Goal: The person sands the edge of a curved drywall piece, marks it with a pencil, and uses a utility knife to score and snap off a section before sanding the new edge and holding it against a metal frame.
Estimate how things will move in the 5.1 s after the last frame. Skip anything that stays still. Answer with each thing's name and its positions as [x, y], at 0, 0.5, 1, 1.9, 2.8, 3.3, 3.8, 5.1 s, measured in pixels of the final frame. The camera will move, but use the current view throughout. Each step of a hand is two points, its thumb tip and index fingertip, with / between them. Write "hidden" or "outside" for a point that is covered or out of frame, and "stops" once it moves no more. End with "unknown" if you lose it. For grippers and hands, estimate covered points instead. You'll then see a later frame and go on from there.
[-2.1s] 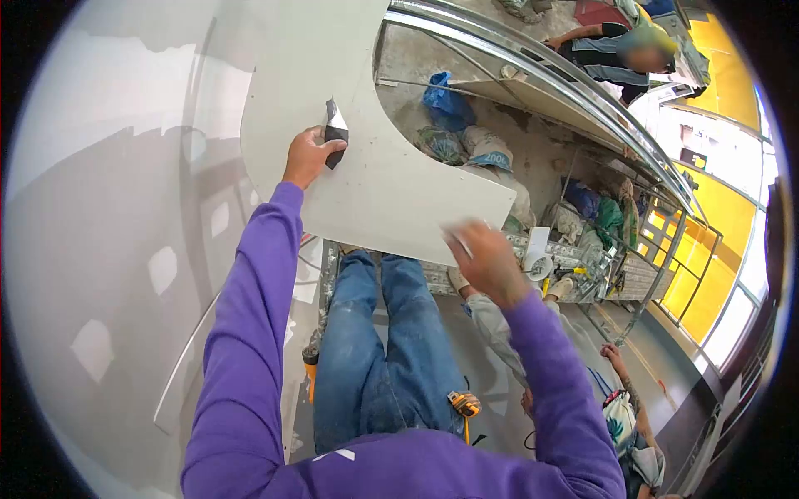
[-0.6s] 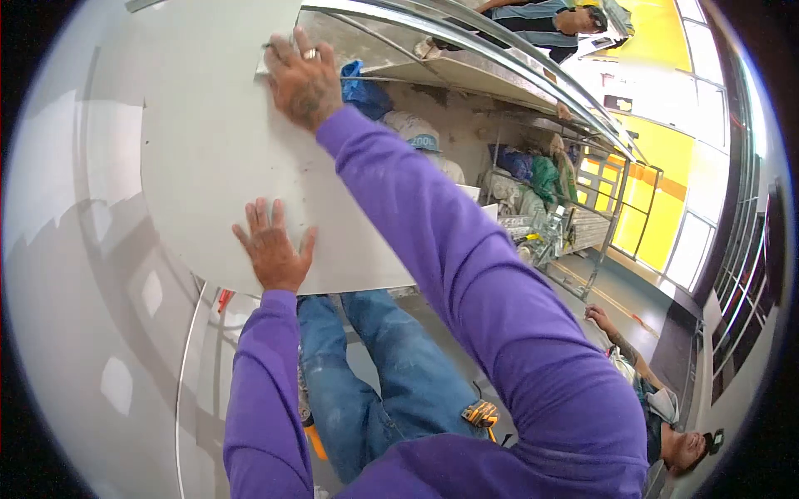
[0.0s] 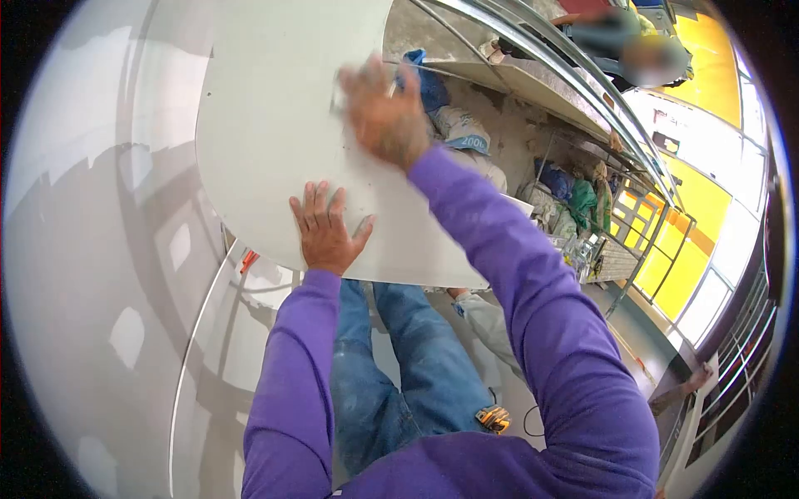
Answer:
curved white drywall piece: [312, 156] [319, 139] [326, 137] [317, 155] [342, 153] [346, 144] [333, 146] [329, 147]
folded black sandpaper: [341, 97] [345, 150] [358, 82] [345, 170] [440, 177] [427, 175] [370, 149] [366, 41]
left hand: [369, 217]/[341, 190] [371, 218]/[345, 189] [370, 216]/[344, 189] [369, 216]/[339, 190] [380, 221]/[345, 184] [387, 225]/[347, 179] [383, 226]/[344, 178] [390, 223]/[347, 181]
right hand: [355, 110]/[346, 80] [356, 166]/[342, 139] [373, 92]/[362, 68] [360, 185]/[342, 168] [450, 192]/[438, 173] [438, 188]/[422, 169] [374, 171]/[360, 146] [374, 59]/[364, 32]

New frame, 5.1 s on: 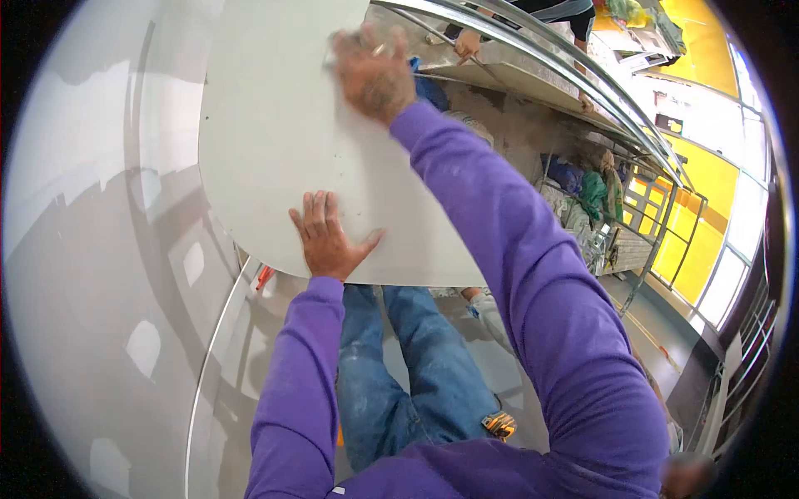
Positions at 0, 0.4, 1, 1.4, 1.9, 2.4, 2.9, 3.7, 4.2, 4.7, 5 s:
curved white drywall piece: [312, 162] [316, 165] [313, 163] [311, 169] [317, 159] [338, 162] [342, 169] [350, 179] [373, 169] [322, 163] [316, 183]
folded black sandpaper: [333, 57] [349, 20] [351, 42] [344, 113] [353, 190] [467, 259] [509, 285] [546, 283] [574, 272] hidden hidden
left hand: [380, 231]/[330, 193] [379, 231]/[331, 192] [379, 231]/[331, 193] [378, 230]/[318, 196] [375, 233]/[314, 201] [380, 230]/[319, 193] [371, 223]/[337, 190] [362, 219]/[329, 192] [359, 222]/[325, 190] [351, 221]/[308, 195] [229, 219]/[244, 217]
right hand: [344, 73]/[331, 49] [352, 38]/[346, 13] [349, 44]/[351, 19] [350, 123]/[338, 97] [336, 208]/[319, 189] [548, 242]/[554, 230] [515, 282]/[512, 279] [553, 288]/[547, 292] [519, 233]/[506, 229] [518, 218]/[508, 230] [533, 226]/[514, 230]

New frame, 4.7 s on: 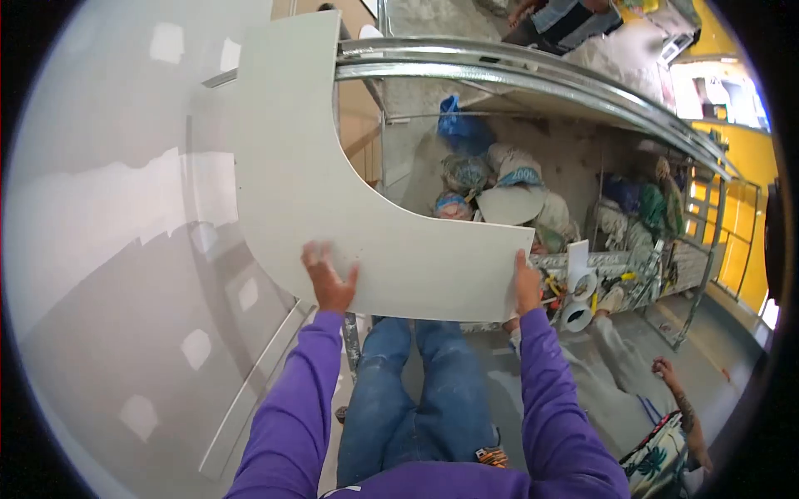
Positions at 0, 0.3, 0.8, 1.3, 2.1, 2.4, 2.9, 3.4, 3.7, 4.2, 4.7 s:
curved white drywall piece: [325, 218] [323, 234] [233, 299] hidden hidden hidden hidden hidden hidden hidden outside
left hand: [350, 263]/[313, 244] [264, 261]/[279, 259] [163, 384]/[148, 349] unknown
right hand: [519, 251]/[517, 263] [528, 257]/[517, 263] [519, 311]/[495, 319] unknown

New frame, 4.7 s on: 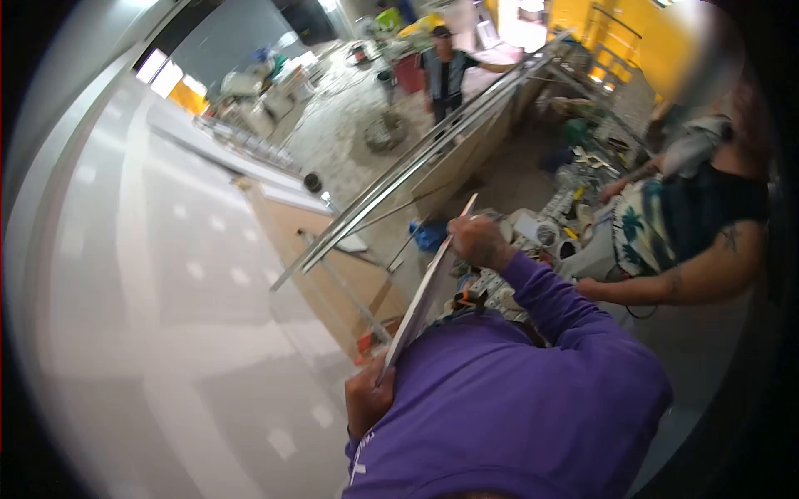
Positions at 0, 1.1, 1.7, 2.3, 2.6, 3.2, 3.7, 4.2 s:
curved white drywall piece: [418, 306] [444, 326] [444, 319] [435, 315] [434, 316] [426, 319] [415, 323] [412, 323]
left hand: [392, 368]/[386, 347] [400, 363]/[407, 344] [401, 358]/[408, 338] [389, 364]/[400, 340] [391, 364]/[402, 338] [390, 365]/[399, 343] [389, 365]/[397, 341] [387, 364]/[394, 338]
right hand: [453, 239]/[455, 232] [475, 309]/[469, 297] [479, 289]/[478, 287] [470, 286]/[473, 281] [469, 286]/[472, 282] [487, 253]/[489, 257] [477, 242]/[468, 227] [451, 263]/[448, 258]

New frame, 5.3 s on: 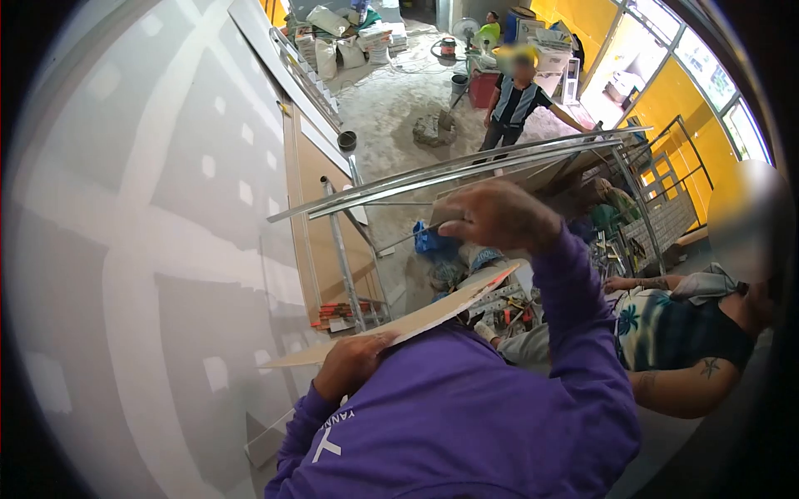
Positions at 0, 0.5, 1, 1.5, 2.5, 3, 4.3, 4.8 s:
curved white drywall piece: [406, 327] [407, 319] [415, 311] [411, 313] [419, 315] [420, 317] [398, 318] [396, 317]
left hand: [386, 352]/[396, 332] [386, 349]/[393, 329] [380, 346]/[391, 323] [378, 346]/[392, 323] [385, 350]/[395, 327] [381, 349]/[393, 328] [382, 337]/[385, 316] [384, 345]/[387, 322]
right hand: [447, 231]/[442, 201] [441, 239]/[440, 208] [476, 241]/[484, 214] [470, 242]/[478, 218] [493, 203]/[506, 176] [446, 293]/[397, 157] [402, 355]/[377, 307] [394, 343]/[382, 305]

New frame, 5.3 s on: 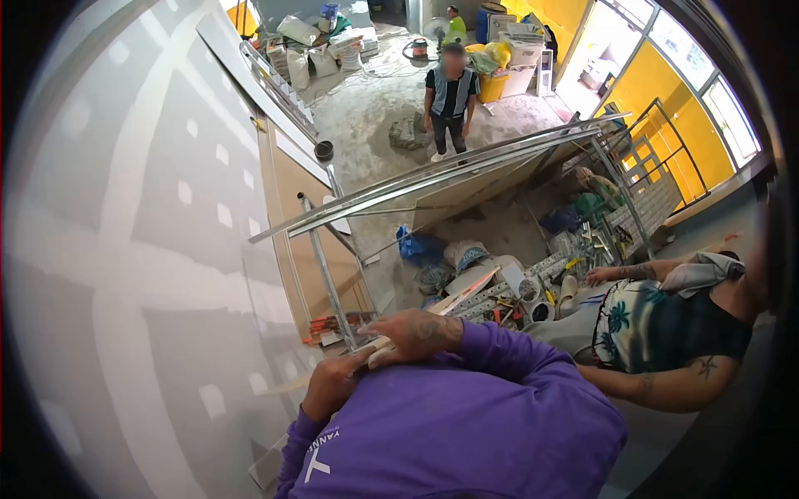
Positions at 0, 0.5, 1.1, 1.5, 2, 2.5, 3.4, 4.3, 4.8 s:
curved white drywall piece: [378, 347] [377, 349] [381, 351] [382, 352] [381, 356] [402, 351] [348, 331] [373, 305] [429, 329]
left hand: [369, 373]/[373, 346] [369, 377]/[371, 350] [367, 379]/[377, 354] [372, 380]/[379, 357] [372, 381]/[379, 360] [372, 384]/[381, 364] [375, 354]/[387, 341] [387, 326]/[401, 317] [391, 348]/[404, 338]
right hand: [377, 367]/[364, 332] [376, 371]/[362, 334] [380, 376]/[367, 339] [382, 376]/[369, 341] [385, 383]/[365, 337] [391, 232]/[374, 160] [399, 263]/[406, 238] [416, 299]/[408, 236] [478, 248]/[520, 165]

